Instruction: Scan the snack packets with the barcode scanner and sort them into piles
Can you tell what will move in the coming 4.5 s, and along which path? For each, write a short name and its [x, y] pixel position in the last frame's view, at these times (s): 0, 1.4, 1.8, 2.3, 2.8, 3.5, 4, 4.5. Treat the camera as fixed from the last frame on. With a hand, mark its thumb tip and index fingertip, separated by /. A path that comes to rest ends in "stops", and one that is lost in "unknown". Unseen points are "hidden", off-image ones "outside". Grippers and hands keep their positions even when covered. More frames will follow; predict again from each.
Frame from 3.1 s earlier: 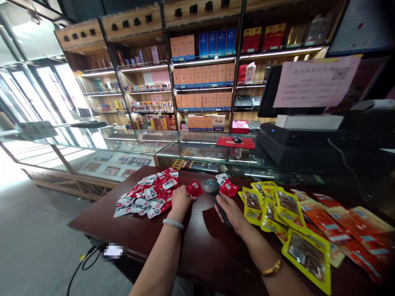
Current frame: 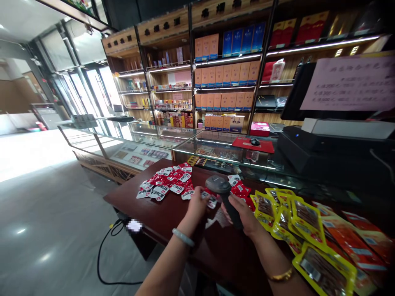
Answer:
handheld barcode scanner: [221, 190] [218, 192] [218, 193] [216, 193] [220, 190] [222, 190] [201, 181] [200, 184]
red and white snack packet: hidden [186, 189] [186, 189] [187, 189] [201, 189] hidden hidden hidden
red and white snack packet: hidden hidden hidden hidden hidden hidden [188, 177] [191, 193]
left hand: [208, 197]/[206, 192] [198, 197]/[192, 194] [215, 202]/[212, 196] [189, 195]/[180, 191] [202, 198]/[198, 195] [222, 199]/[223, 197] [193, 184]/[191, 176] [193, 191]/[190, 186]
right hand: [228, 196]/[224, 202] [225, 198]/[226, 207] [226, 200]/[224, 206] [224, 200]/[222, 205] [227, 197]/[227, 207] [228, 196]/[224, 201] [205, 184]/[204, 191] [204, 187]/[206, 196]

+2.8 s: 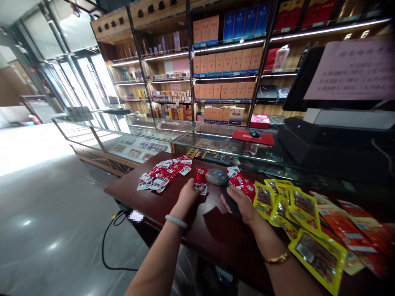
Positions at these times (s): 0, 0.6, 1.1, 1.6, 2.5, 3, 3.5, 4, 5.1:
handheld barcode scanner: [220, 181] [221, 181] [200, 172] [200, 175] [212, 169] [211, 170] [212, 171] [216, 167] [212, 171]
red and white snack packet: hidden hidden [187, 169] [191, 185] [202, 169] hidden hidden hidden hidden
red and white snack packet: hidden hidden hidden hidden [183, 166] [183, 166] [196, 168] [202, 167] hidden
left hand: [201, 189]/[198, 186] [221, 190]/[222, 188] [192, 176]/[190, 168] [193, 183]/[189, 178] [199, 173]/[197, 173] [208, 176]/[208, 171] [196, 173]/[194, 174] [202, 175]/[196, 169] unknown
right hand: [226, 187]/[226, 197] [227, 186]/[224, 192] [205, 175]/[203, 182] [204, 178]/[205, 187] [216, 176]/[214, 182] [214, 176]/[211, 179] [216, 176]/[214, 182] [220, 172]/[219, 179] [215, 176]/[215, 183]

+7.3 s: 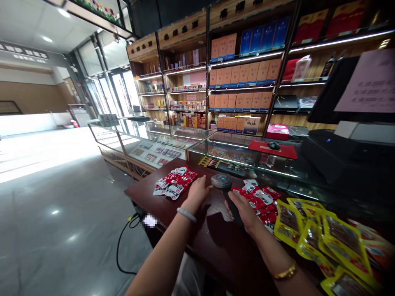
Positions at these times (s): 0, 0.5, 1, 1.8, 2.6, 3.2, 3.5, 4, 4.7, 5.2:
handheld barcode scanner: [224, 186] [216, 192] [221, 189] [224, 185] [217, 192] [223, 188] [225, 186] [221, 188] [221, 190] [229, 184]
red and white snack packet: [175, 192] [189, 196] [204, 192] hidden hidden hidden hidden hidden hidden hidden
red and white snack packet: hidden hidden hidden [184, 189] [194, 195] [204, 189] [209, 187] hidden hidden hidden
red and white snack packet: hidden hidden hidden [190, 177] [190, 177] [190, 177] [190, 177] [190, 176] [197, 175] [214, 168]
right hand: [228, 192]/[229, 202] [222, 197]/[221, 204] [227, 193]/[223, 199] [231, 190]/[228, 197] [223, 196]/[223, 204] [229, 192]/[227, 200] [231, 191]/[229, 200] [227, 194]/[228, 204] [226, 193]/[227, 202] [233, 188]/[233, 197]

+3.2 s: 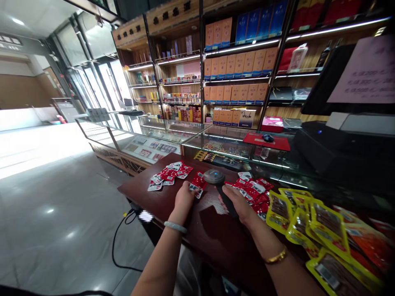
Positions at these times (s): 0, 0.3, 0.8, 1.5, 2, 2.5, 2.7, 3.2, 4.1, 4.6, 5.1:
handheld barcode scanner: [217, 182] [219, 180] [215, 182] [215, 184] [223, 178] [222, 177] [218, 180] [216, 183] [255, 197] [273, 208] [242, 201]
red and white snack packet: [184, 172] [184, 172] [185, 171] [191, 170] [209, 162] hidden hidden hidden hidden hidden hidden
red and white snack packet: hidden hidden hidden hidden hidden [183, 171] [183, 170] [198, 176] [229, 187] [251, 200] hidden
left hand: [197, 189]/[192, 188] [203, 186]/[198, 185] [189, 174]/[185, 169] [188, 171]/[188, 175] [203, 163]/[206, 166] unknown
right hand: [223, 186]/[221, 194] [224, 185]/[223, 193] [220, 187]/[222, 197] [220, 187]/[221, 195] [227, 181]/[227, 190] [227, 183]/[227, 191] [224, 185]/[225, 194] [221, 187]/[222, 196] [262, 204]/[258, 214] [283, 217]/[275, 228] [247, 207]/[246, 218]

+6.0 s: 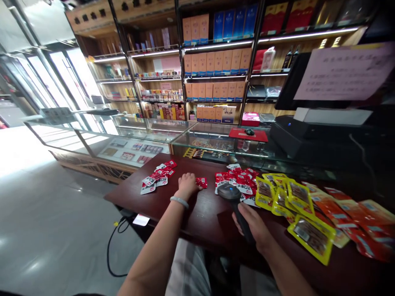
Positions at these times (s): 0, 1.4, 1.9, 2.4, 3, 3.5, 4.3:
handheld barcode scanner: [232, 198] [237, 197] [194, 192] [188, 184] [233, 183] [223, 191] [173, 187]
red and white snack packet: [201, 183] [216, 179] [216, 179] [216, 179] hidden hidden hidden
red and white snack packet: [148, 188] [148, 188] [142, 183] [162, 178] [215, 177] hidden hidden
right hand: [237, 203]/[238, 212] [242, 202]/[241, 213] [198, 195]/[199, 206] [192, 186]/[194, 196] [238, 188]/[235, 197] [228, 196]/[228, 207] [177, 189]/[179, 198]

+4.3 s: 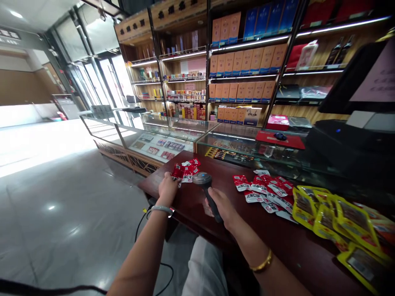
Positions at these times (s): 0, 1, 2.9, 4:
handheld barcode scanner: [204, 184] [274, 188] [267, 186] [238, 187]
red and white snack packet: [177, 173] [246, 177] hidden hidden
red and white snack packet: [188, 176] [188, 176] [248, 178] hidden
red and white snack packet: hidden hidden [205, 167] [220, 188]
left hand: [180, 178]/[173, 177] [254, 183]/[249, 175] [250, 184]/[251, 179] [210, 187]/[213, 178]
right hand: [209, 187]/[208, 196] [284, 195]/[275, 202] [276, 191]/[270, 201] [243, 190]/[242, 201]

